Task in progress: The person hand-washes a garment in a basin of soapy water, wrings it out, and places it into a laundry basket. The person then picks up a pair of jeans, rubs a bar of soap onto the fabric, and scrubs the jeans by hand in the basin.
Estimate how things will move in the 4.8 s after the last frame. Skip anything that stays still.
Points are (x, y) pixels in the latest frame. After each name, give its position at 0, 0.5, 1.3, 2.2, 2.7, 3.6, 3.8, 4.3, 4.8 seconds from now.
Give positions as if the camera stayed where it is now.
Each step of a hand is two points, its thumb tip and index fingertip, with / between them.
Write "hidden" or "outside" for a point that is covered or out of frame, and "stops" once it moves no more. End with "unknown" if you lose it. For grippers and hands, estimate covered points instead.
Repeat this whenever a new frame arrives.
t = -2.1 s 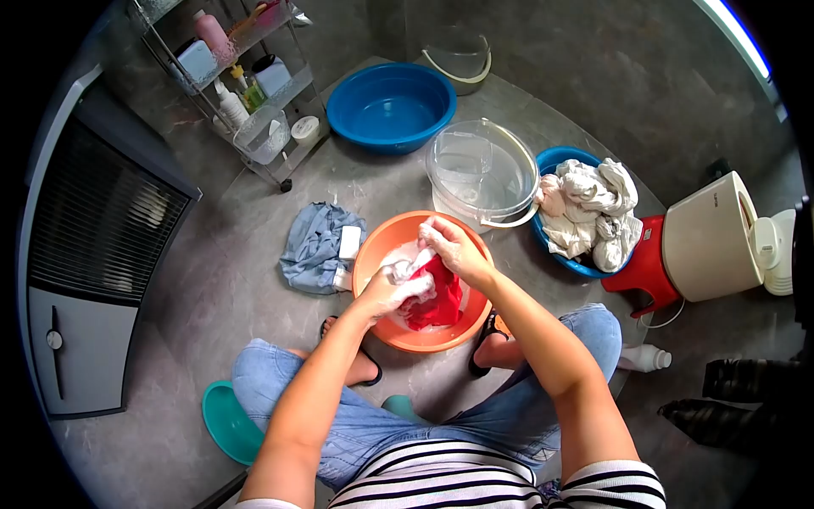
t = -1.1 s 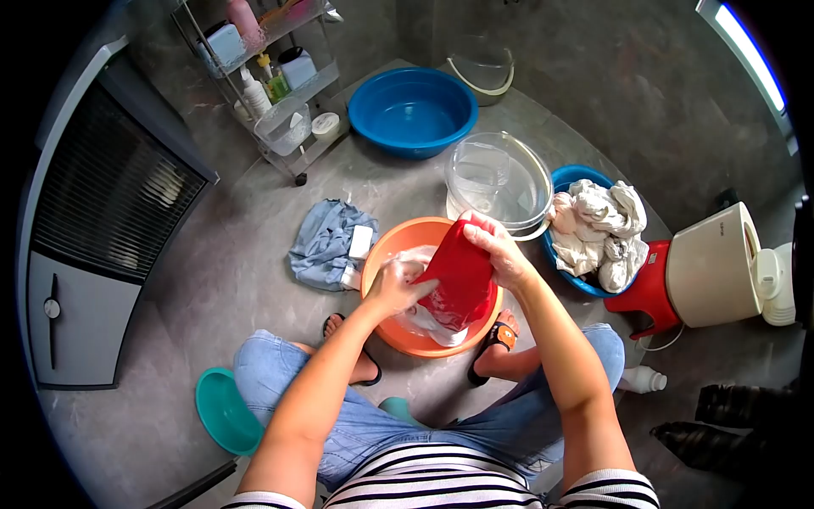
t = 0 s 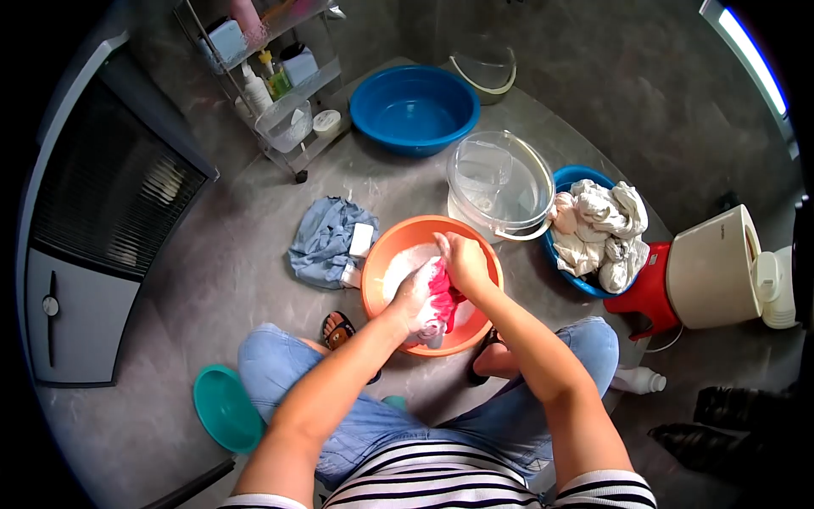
red and white garment: (435, 302) (429, 286) (422, 274) (422, 304) (439, 289) (432, 296) (441, 284) (425, 273) (422, 295)
left hand: (434, 255)/(453, 259) (407, 247)/(420, 255) (419, 269)/(424, 260) (405, 252)/(426, 254) (437, 296)/(423, 270) (421, 257)/(442, 256) (448, 297)/(432, 263) (403, 247)/(423, 248) (411, 257)/(426, 262)
right hand: (436, 239)/(446, 248) (401, 295)/(407, 290) (432, 298)/(424, 266) (412, 253)/(422, 252) (418, 257)/(424, 251) (432, 244)/(439, 250) (446, 233)/(438, 245) (438, 263)/(442, 236) (432, 253)/(439, 251)

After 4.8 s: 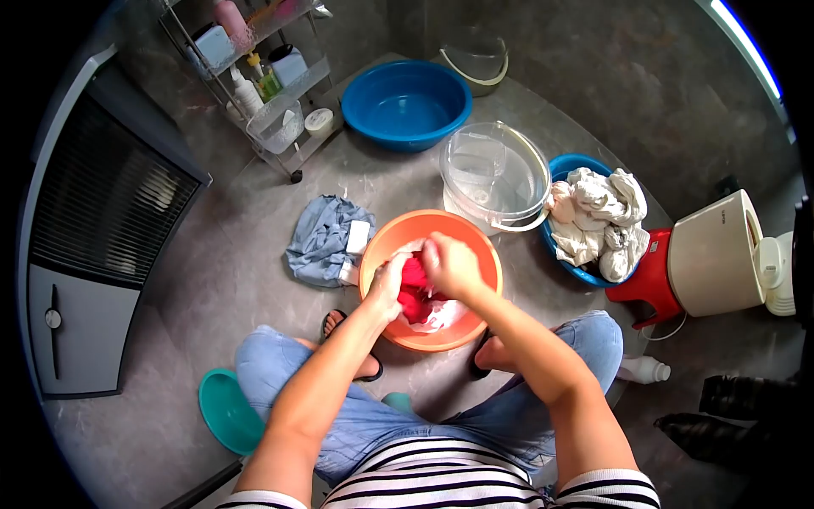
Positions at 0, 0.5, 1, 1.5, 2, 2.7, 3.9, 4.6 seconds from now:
red and white garment: (417, 290) (414, 271) (425, 267) (436, 278) (410, 264) (413, 279) (411, 292) (408, 274)
left hand: (405, 253)/(420, 257) (384, 243)/(408, 239) (409, 258)/(421, 259) (438, 297)/(426, 249) (391, 252)/(395, 240) (395, 248)/(410, 249) (399, 251)/(416, 260) (386, 257)/(398, 252)
right hand: (426, 248)/(433, 246) (437, 275)/(429, 262) (404, 282)/(411, 276) (420, 270)/(421, 252) (437, 258)/(439, 227) (443, 252)/(443, 246) (380, 305)/(391, 291) (438, 287)/(433, 263)

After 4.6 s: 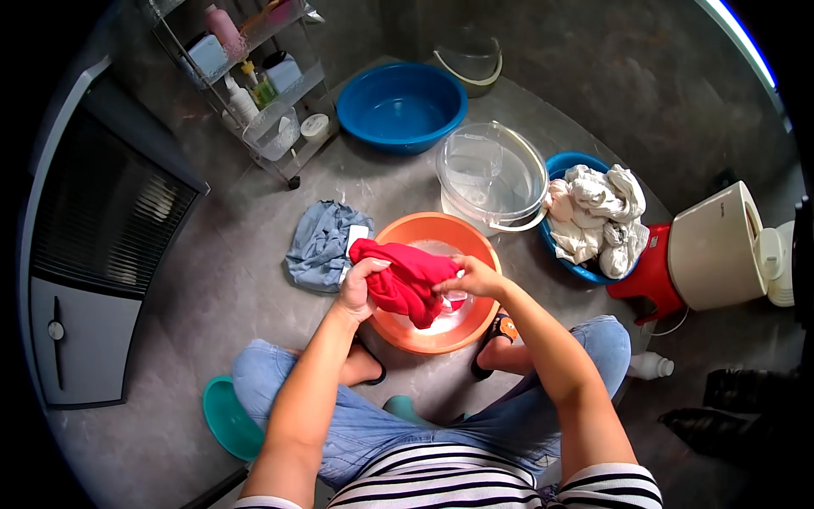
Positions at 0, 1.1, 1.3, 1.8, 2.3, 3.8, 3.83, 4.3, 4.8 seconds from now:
red and white garment: (407, 277) (415, 287) (404, 279) (416, 299) (411, 277) (410, 274) (408, 275) (415, 289) (405, 290)
left hand: (384, 262)/(396, 256) (412, 279)/(416, 271) (384, 261)/(398, 251) (406, 256)/(423, 259) (397, 257)/(409, 252) (386, 246)/(408, 247) (389, 249)/(412, 252) (411, 265)/(435, 274) (393, 258)/(416, 259)
right hand: (437, 290)/(432, 266) (427, 293)/(424, 259) (438, 268)/(431, 255) (411, 258)/(421, 256) (426, 306)/(417, 263) (448, 239)/(445, 248) (436, 245)/(435, 250) (400, 289)/(409, 291) (419, 271)/(419, 257)

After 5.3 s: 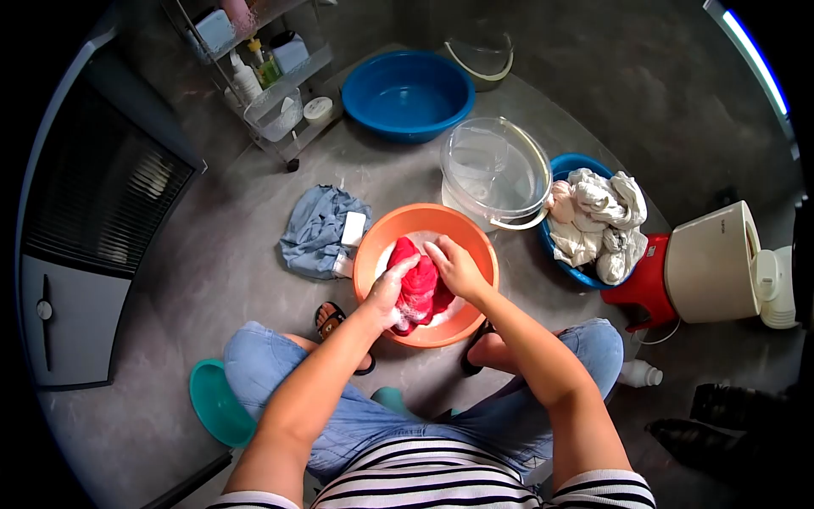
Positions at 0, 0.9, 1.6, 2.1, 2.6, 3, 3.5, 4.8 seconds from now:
red and white garment: (417, 286) (425, 293) (410, 271) (433, 271) (405, 268) (416, 267) (398, 273) (404, 281)
left hand: (413, 256)/(428, 260) (413, 255)/(427, 256) (396, 247)/(400, 241) (413, 249)/(398, 239) (395, 247)/(398, 235) (383, 239)/(376, 231) (397, 261)/(409, 258) (373, 265)/(404, 260)
right hand: (427, 247)/(430, 252) (425, 252)/(431, 254) (397, 306)/(408, 276) (441, 241)/(439, 238) (409, 289)/(418, 242) (462, 266)/(458, 258) (411, 270)/(413, 253) (417, 306)/(413, 301)

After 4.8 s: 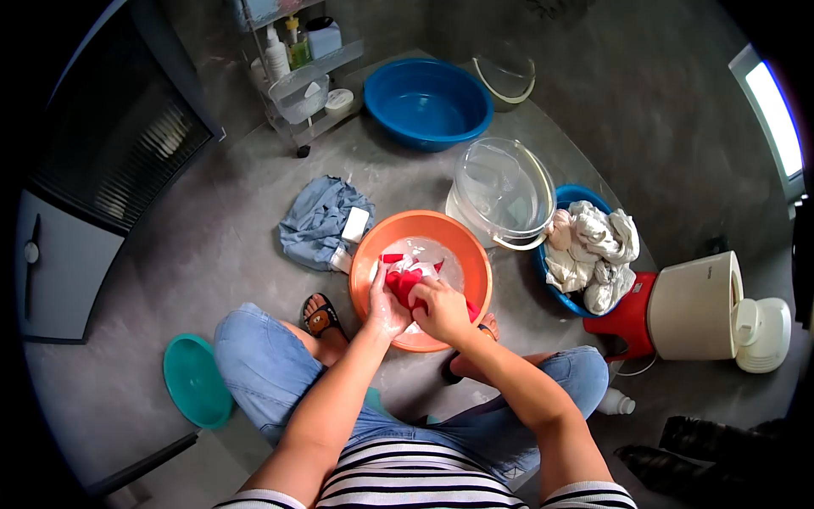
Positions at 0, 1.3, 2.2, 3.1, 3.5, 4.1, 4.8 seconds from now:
red and white garment: (410, 282) (407, 270) (406, 270) (405, 295) (423, 305) (409, 283) (410, 281)
left hand: (381, 262)/(412, 261) (402, 269)/(417, 269) (388, 260)/(415, 258) (399, 269)/(409, 267) (410, 279)/(413, 280) (404, 280)/(397, 256) (404, 252)/(413, 257)
right hand: (419, 308)/(416, 302) (389, 306)/(401, 305) (383, 315)/(382, 298) (396, 304)/(399, 279) (440, 276)/(430, 287) (410, 284)/(412, 261) (410, 259)/(416, 257)

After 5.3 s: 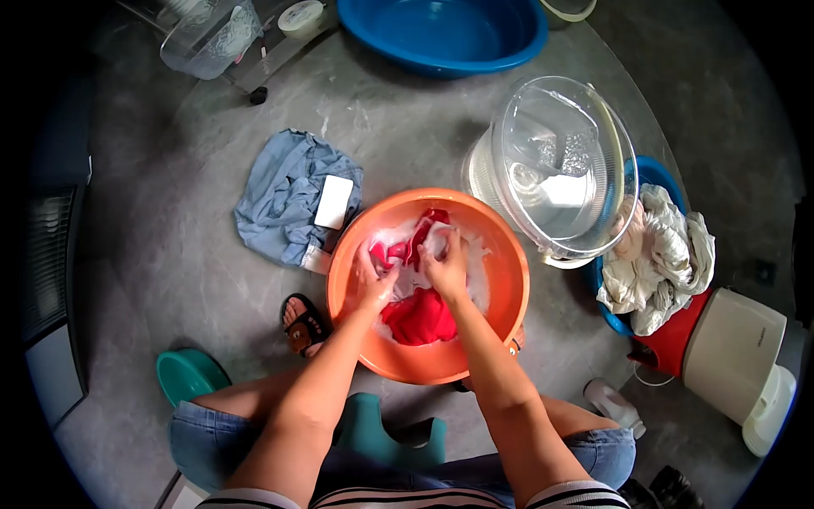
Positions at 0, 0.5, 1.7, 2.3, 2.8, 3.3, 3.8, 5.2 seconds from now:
red and white garment: (415, 288) (424, 283) (420, 281) (425, 289) (424, 295) (436, 322) (427, 425) (407, 498)
left hand: (399, 263)/(369, 232) (385, 275)/(360, 254) (399, 289)/(406, 251) (424, 259)/(425, 264) (405, 276)/(404, 257) (401, 327)/(383, 313) (441, 441)/(435, 425) outside/(422, 461)
right hand: (425, 251)/(449, 227) (469, 264)/(484, 228) (426, 269)/(434, 241) (447, 259)/(455, 251) (432, 281)/(450, 253) (487, 300)/(482, 285) (430, 398)/(431, 368) (478, 502)/(489, 498)

